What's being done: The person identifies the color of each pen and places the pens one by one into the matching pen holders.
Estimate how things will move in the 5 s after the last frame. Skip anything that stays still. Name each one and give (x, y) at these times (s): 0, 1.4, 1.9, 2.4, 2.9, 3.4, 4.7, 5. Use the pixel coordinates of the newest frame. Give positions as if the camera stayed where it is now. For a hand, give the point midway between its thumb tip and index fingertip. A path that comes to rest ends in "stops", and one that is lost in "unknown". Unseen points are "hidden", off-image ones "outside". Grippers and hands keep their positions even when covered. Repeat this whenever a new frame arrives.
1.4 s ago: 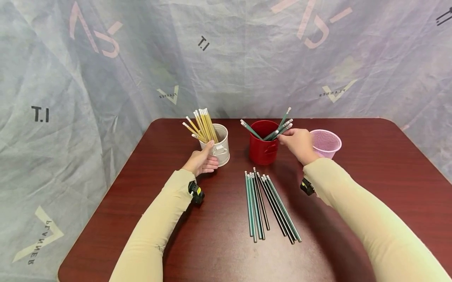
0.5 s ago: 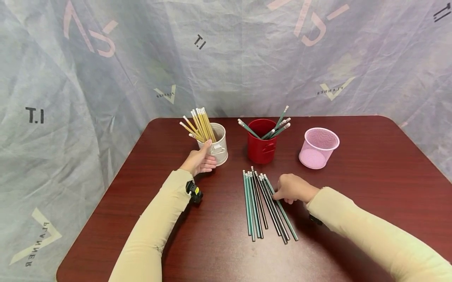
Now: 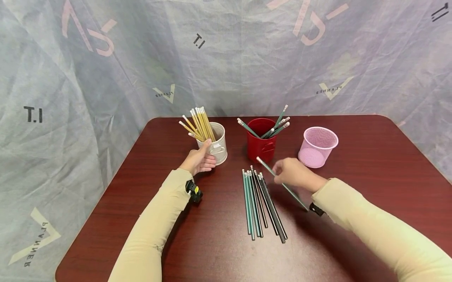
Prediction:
green pencil: (282, 184) (293, 123) (290, 124) (285, 129) (279, 131) (274, 133) stops
right hand: (277, 178) (295, 121) (294, 122) (288, 127) (281, 130) (272, 159) (255, 197) (253, 194)

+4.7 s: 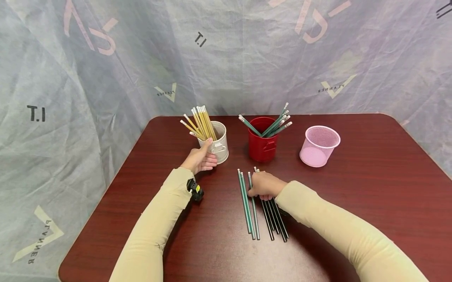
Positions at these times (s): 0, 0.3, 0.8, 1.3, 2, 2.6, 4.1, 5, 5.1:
green pencil: (254, 205) (255, 203) (253, 162) (272, 112) (268, 110) (261, 130) stops
green pencil: (248, 206) (248, 206) (248, 206) (248, 206) (248, 206) (248, 206) (248, 206) (248, 197) (244, 189)
right hand: (256, 196) (255, 194) (253, 158) (272, 106) (270, 105) (263, 129) (246, 175) (243, 190) (240, 182)

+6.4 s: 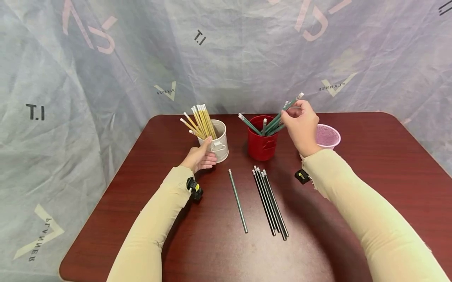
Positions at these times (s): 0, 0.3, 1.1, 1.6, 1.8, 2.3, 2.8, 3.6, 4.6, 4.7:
green pencil: (281, 114) (277, 121) (276, 130) (277, 128) (278, 126) (283, 123) (276, 132) (275, 132) hidden hidden
green pencil: (238, 201) (238, 201) (238, 201) (238, 201) (238, 201) (238, 201) (238, 201) (238, 201) (248, 134) (267, 118)
right hand: (288, 108) (283, 117) (279, 128) (279, 127) (281, 123) (285, 123) (276, 134) (247, 193) (246, 139) (260, 123)

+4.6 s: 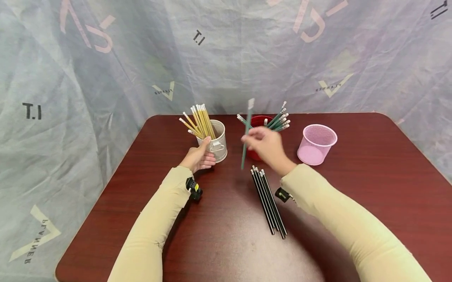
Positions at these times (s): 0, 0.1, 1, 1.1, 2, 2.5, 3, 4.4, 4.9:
green pencil: (247, 134) (266, 117) (294, 123) (288, 126) (275, 131) stops
black pencil: (274, 202) (274, 202) (274, 202) (274, 202) (274, 202) (276, 202) (282, 190) (325, 131) (316, 140)
right hand: (245, 138) (259, 123) (285, 126) (282, 128) (270, 152) (273, 187) (276, 178) (327, 126) (315, 138)

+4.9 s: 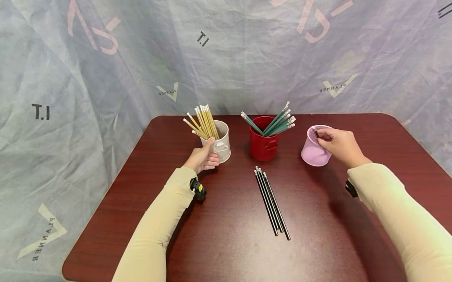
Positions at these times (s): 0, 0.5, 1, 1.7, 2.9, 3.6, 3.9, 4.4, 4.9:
black pencil: (277, 206) (277, 206) (277, 206) (280, 201) (348, 95) (319, 137) (317, 138) stops
right hand: (319, 138) (317, 139) (283, 197) (278, 194) (347, 100) (322, 140) (321, 140) (291, 164) (269, 190)

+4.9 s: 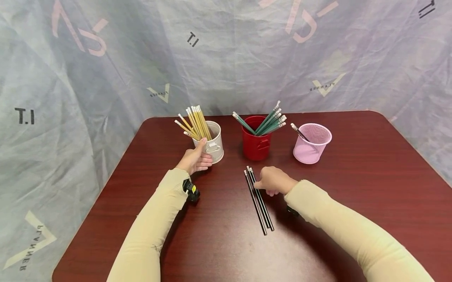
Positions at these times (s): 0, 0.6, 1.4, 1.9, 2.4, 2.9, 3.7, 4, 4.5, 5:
black pencil: (262, 199) (265, 195) (284, 165) (325, 149) (350, 104) (345, 103) (330, 130) (328, 132) (316, 139) (305, 137)
right hand: (262, 189) (261, 190) (280, 160) (320, 143) (348, 100) (348, 96) (333, 122) (329, 129) (319, 139) (315, 137)

